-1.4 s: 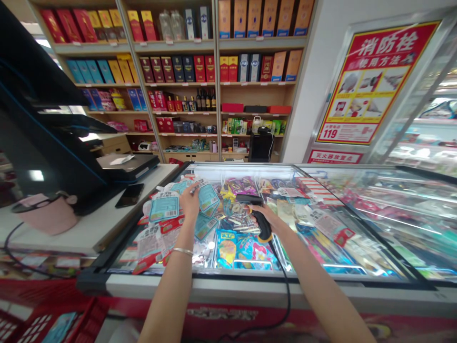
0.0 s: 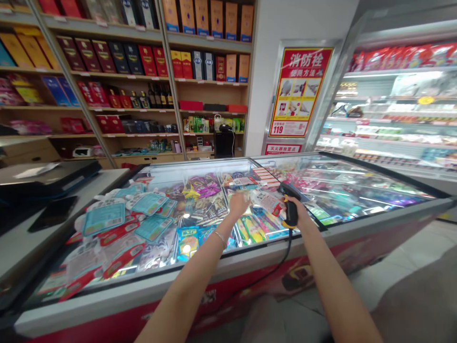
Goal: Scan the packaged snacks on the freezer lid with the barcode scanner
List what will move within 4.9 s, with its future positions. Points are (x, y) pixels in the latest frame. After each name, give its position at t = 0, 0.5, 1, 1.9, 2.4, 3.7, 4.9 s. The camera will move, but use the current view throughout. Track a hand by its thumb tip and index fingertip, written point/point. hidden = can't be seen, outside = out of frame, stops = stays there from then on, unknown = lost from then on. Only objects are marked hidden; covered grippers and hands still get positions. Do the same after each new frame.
black and yellow barcode scanner: (290, 206) (298, 208) (296, 207) (204, 207) (204, 209) (248, 191) (253, 194)
red and white snack pouch: (271, 202) (271, 202) (264, 205) (156, 192) (158, 193) (139, 205) (139, 205)
left hand: (249, 200)/(246, 197) (266, 200)/(255, 196) (257, 198)/(253, 190) (147, 187)/(145, 180) (152, 186)/(150, 179) (204, 180)/(206, 179) unknown
right hand: (285, 197)/(284, 198) (294, 199)/(294, 200) (294, 199)/(293, 200) (193, 201)/(195, 203) (193, 203)/(194, 205) (242, 184)/(242, 186) (248, 187)/(247, 189)

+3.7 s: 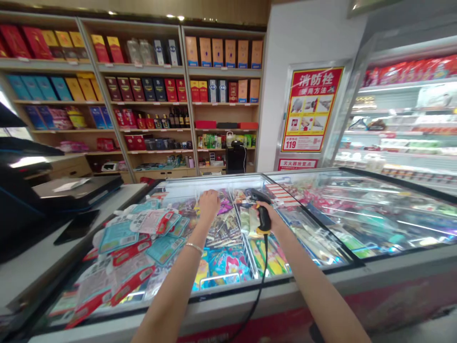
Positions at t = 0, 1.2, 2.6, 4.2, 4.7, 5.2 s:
black and yellow barcode scanner: (263, 211) (268, 215) (222, 219) (299, 222) (294, 222) (269, 230)
red and white snack pouch: hidden hidden (196, 203) (148, 212) stops
teal snack pouch: hidden hidden (265, 205) (265, 205) (267, 205) (223, 207)
right hand: (256, 202)/(257, 205) (262, 207)/(262, 209) (216, 209)/(216, 211) (296, 212)/(294, 212) (291, 212)/(289, 214) (262, 219)/(262, 223)

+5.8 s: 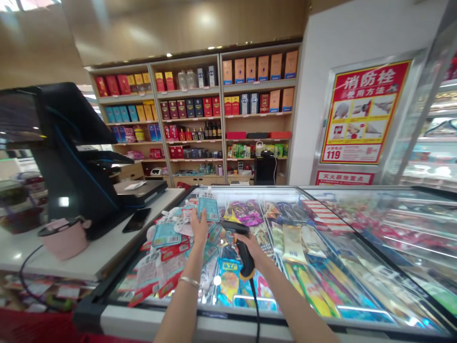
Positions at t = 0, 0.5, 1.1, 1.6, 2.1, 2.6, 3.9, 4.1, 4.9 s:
black and yellow barcode scanner: (243, 248) (244, 246) (246, 243) (223, 248) (225, 247) (221, 243) (221, 250) stops
teal snack pouch: (208, 208) (209, 206) (188, 205) (196, 218) stops
teal snack pouch: (166, 232) (166, 232) (166, 232) (171, 238) (172, 240) (176, 259) stops
left hand: (205, 209)/(203, 207) (204, 208)/(203, 207) (187, 202)/(187, 203) (183, 221)/(174, 225) (185, 216)/(182, 218) (172, 206)/(171, 208) (176, 206)/(175, 210) unknown
right hand: (235, 233)/(233, 235) (237, 232)/(234, 233) (241, 228)/(237, 234) (216, 233)/(214, 236) (219, 232)/(217, 236) (216, 234)/(213, 237) (212, 238)/(213, 238) stops

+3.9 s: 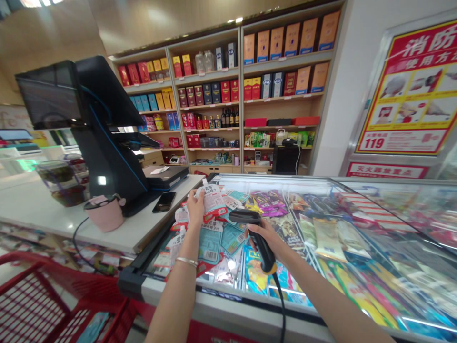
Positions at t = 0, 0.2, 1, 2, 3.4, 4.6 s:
black and yellow barcode scanner: (257, 238) (257, 238) (257, 239) (257, 239) outside (362, 238)
red and white snack pouch: (214, 201) (213, 201) (212, 200) (212, 201) (366, 240) hidden
right hand: (247, 224)/(246, 225) (247, 225)/(246, 225) (246, 225)/(245, 224) (246, 227)/(246, 228) (455, 276)/(453, 280) (348, 222)/(348, 224)

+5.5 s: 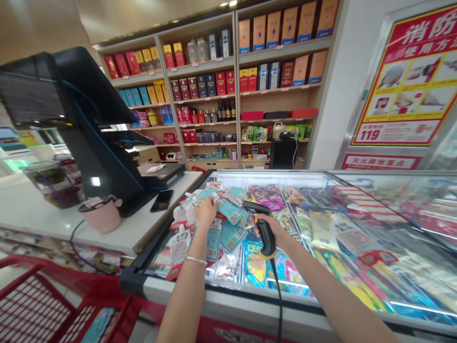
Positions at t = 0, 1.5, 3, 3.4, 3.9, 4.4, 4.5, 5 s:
black and yellow barcode scanner: (264, 228) (346, 249) (316, 225) (252, 233) (256, 236) stops
teal snack pouch: (206, 196) (258, 217) (351, 246) stops
red and white snack pouch: hidden hidden hidden (224, 208) (224, 207) (222, 200) (219, 198) (216, 199)
left hand: (217, 201)/(215, 203) (249, 200)/(249, 200) (228, 195)/(228, 193) (225, 205)/(214, 203) (227, 207)/(216, 206) (220, 201)/(214, 193) (217, 198)/(209, 189) (214, 196)/(203, 182)
right hand: (254, 215)/(253, 218) (334, 230)/(329, 233) (311, 210)/(307, 214) (245, 219)/(243, 226) (248, 223)/(246, 228) (251, 221)/(249, 228) (251, 221)/(249, 228) (248, 223)/(249, 231)

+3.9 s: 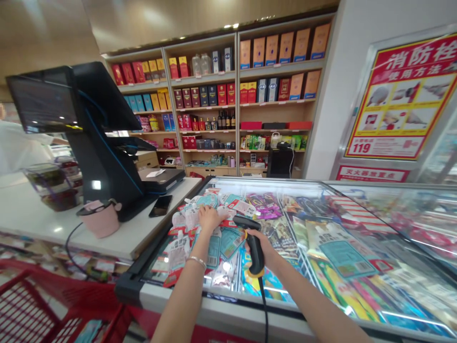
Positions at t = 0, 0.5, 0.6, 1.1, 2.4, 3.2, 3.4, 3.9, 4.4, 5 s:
black and yellow barcode scanner: (253, 244) (256, 242) (256, 241) (256, 245) (425, 288) (357, 252) (301, 236) (266, 241) stops
red and white snack pouch: (224, 214) (222, 207) (219, 205) (217, 206) (368, 254) (344, 254) stops
teal snack pouch: hidden (235, 223) (235, 223) (235, 223) (235, 223) (235, 223) (235, 223) (235, 223) (231, 210) (225, 209)
left hand: (226, 214)/(215, 213) (219, 207)/(213, 200) (216, 205)/(209, 196) (214, 203)/(203, 189) (344, 256)/(336, 238) (253, 205)/(246, 199) (222, 205)/(211, 203) (223, 215)/(214, 211) (219, 201)/(215, 195) (212, 197)/(207, 192)
right hand: (246, 230)/(244, 236) (249, 228)/(247, 235) (249, 228)/(247, 236) (246, 231)/(247, 238) (422, 272)/(416, 272) (353, 237)/(349, 239) (297, 222)/(293, 226) (258, 227)/(256, 231) stops

